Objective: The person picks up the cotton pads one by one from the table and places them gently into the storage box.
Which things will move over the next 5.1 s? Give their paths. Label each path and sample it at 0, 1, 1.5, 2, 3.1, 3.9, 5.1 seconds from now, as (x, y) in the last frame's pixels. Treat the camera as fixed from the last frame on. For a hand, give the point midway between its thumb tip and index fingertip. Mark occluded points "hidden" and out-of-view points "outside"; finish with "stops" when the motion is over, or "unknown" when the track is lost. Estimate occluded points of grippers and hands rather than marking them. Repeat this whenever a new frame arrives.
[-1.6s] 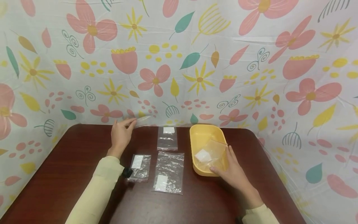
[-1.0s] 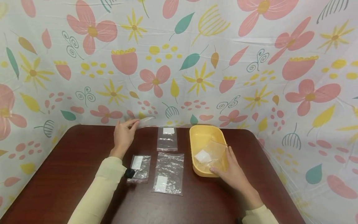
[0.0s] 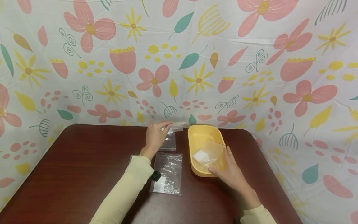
small clear bag with white label: (176, 126) (200, 133) (208, 146) (210, 154) (208, 155) stops
left hand: (178, 123) (201, 130) (210, 143) (212, 156) (208, 151) (156, 144) (143, 158)

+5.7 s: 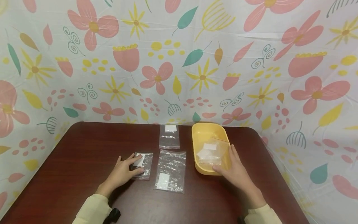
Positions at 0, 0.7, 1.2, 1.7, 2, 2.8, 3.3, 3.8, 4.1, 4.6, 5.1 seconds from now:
small clear zip bag with white label: (142, 167) (142, 167) (143, 165) (142, 164) (142, 163) (138, 147) (137, 140) (137, 143) (144, 143) (168, 143) (192, 147)
left hand: (149, 163) (148, 164) (147, 164) (147, 162) (147, 161) (142, 146) (140, 139) (141, 141) (149, 141) (172, 141) (197, 144)

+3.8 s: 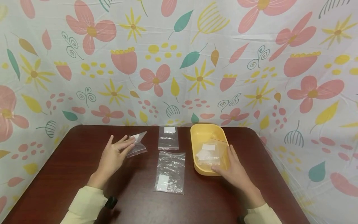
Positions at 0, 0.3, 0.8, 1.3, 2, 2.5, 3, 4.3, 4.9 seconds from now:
small clear zip bag with white label: (136, 144) (143, 144) (167, 144) (191, 148) (205, 153) (209, 158) stops
left hand: (140, 142) (148, 142) (171, 142) (196, 145) (209, 149) (215, 156) (215, 157) (176, 158) (168, 165)

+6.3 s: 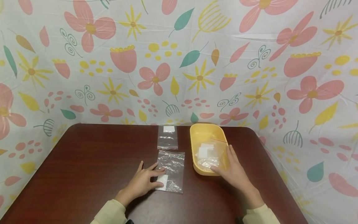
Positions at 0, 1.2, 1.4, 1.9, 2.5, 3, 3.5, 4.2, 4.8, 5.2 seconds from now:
large clear zip bag with white label: (169, 171) (171, 171) (170, 170) (163, 158) (159, 135) (159, 135) (176, 138) (210, 145) (211, 147) (211, 149)
left hand: (171, 179) (170, 176) (169, 174) (162, 162) (157, 139) (158, 139) (176, 141) (209, 144) (211, 145) (212, 147)

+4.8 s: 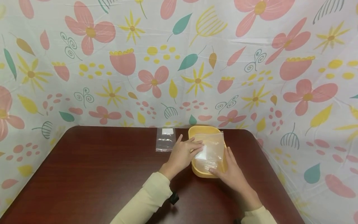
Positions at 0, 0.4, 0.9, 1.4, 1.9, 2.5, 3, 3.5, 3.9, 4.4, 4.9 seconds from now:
large clear zip bag with white label: (209, 148) (209, 151) (210, 155) stops
left hand: (209, 147) (210, 149) (212, 156) (209, 150) (191, 139) (174, 139) (174, 140) (175, 142) (174, 143) (173, 143) (173, 140)

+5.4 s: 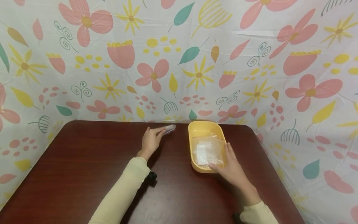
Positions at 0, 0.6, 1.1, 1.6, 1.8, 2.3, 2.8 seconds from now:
clear zip bag with white label: (167, 129) (169, 119) (169, 115) (180, 116) (189, 120) (199, 124) (207, 133)
left hand: (172, 129) (172, 114) (171, 109) (183, 112) (193, 114) (203, 118) (211, 131)

